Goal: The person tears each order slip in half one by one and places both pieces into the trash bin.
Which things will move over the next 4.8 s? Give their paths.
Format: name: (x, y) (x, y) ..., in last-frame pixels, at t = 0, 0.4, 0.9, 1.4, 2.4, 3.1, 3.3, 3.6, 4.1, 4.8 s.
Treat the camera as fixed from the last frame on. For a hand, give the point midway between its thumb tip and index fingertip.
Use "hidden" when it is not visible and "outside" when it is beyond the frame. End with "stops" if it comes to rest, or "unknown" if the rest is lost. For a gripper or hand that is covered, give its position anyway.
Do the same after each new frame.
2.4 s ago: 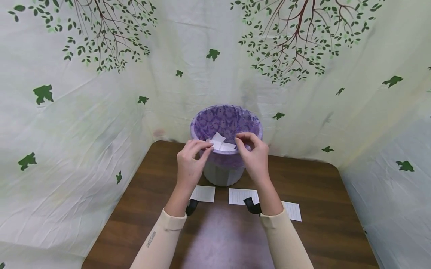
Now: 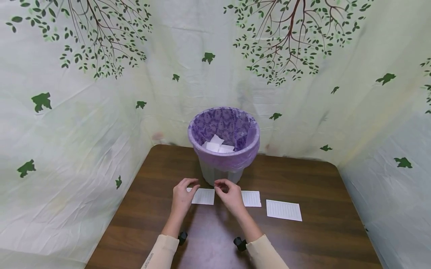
white lined order slip: (201, 197) (201, 197) (201, 197) (203, 196) (205, 198) (206, 202) (208, 204) (210, 204) (211, 204) (218, 197)
left hand: (193, 182) (193, 184) (193, 188) (192, 189) (196, 194) (198, 197) (199, 197) (202, 195) (205, 193) (213, 186)
right hand: (208, 185) (208, 186) (208, 189) (205, 191) (203, 192) (203, 193) (203, 195) (204, 195) (206, 193) (215, 186)

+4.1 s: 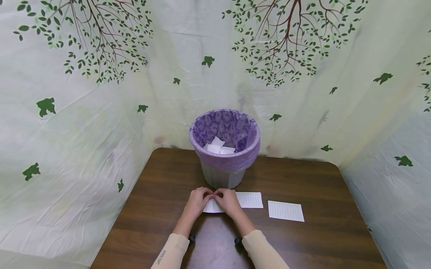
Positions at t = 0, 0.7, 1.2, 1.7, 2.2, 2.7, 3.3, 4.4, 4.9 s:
white lined order slip: (213, 205) (220, 198) (227, 194) (229, 194) (231, 195) (234, 192) (236, 191) (219, 193) (220, 174)
left hand: (207, 194) (215, 187) (222, 183) (224, 183) (225, 184) (226, 187) (227, 189) (219, 179) (217, 159)
right hand: (207, 195) (216, 188) (223, 184) (226, 183) (228, 183) (228, 183) (231, 182) (237, 175) (234, 157)

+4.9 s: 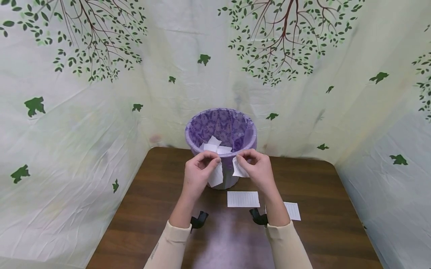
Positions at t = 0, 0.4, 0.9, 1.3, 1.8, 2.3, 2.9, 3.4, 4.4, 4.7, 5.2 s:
white lined order slip: (216, 174) (213, 162) (214, 147) (213, 140) (213, 140) (216, 147) hidden hidden hidden hidden hidden
left hand: (213, 159) (208, 145) (206, 129) (204, 123) (203, 123) (203, 125) (210, 147) (216, 166) (222, 185) (223, 188) (225, 190)
right hand: (231, 157) (227, 143) (226, 132) (226, 130) (225, 131) (228, 134) (238, 148) (242, 164) (244, 185) (245, 188) (247, 191)

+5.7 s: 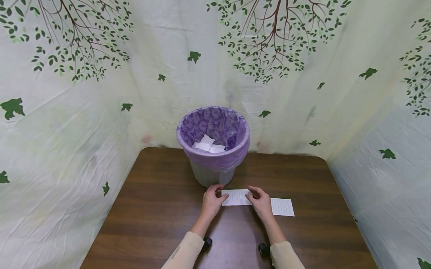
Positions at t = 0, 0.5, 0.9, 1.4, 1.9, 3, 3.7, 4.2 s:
left hand: (219, 191) (223, 190) (226, 191) (225, 192) (225, 194) (227, 197) (228, 190) (226, 187)
right hand: (241, 191) (240, 190) (236, 188) (235, 191) (231, 196) (229, 195) (230, 190) (228, 186)

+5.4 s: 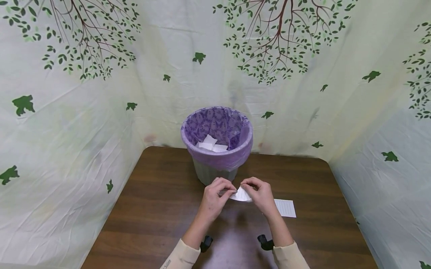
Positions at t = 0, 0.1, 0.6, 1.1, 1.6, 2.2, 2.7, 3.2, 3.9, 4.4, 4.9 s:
white lined order slip: (241, 195) (242, 195) (246, 193) (248, 195) (246, 189) (244, 172) (237, 159) (231, 148) (227, 145) (217, 142) (218, 141)
left hand: (230, 190) (230, 191) (231, 194) (227, 191) (223, 183) (220, 168) (216, 151) (212, 135) (212, 131) stops
right hand: (235, 185) (236, 184) (240, 183) (243, 182) (241, 176) (239, 158) (233, 145) (227, 135) (226, 133) stops

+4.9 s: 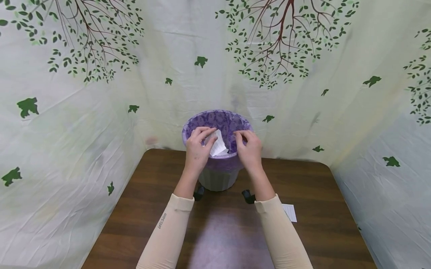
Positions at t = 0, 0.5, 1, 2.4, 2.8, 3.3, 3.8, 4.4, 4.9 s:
left hand: (210, 133) (212, 135) (220, 144) (233, 177) (244, 187) (250, 194) (252, 199) (254, 202) (255, 205)
right hand: (230, 133) (233, 136) (239, 143) (265, 188) (274, 195) (275, 200) (277, 204) stops

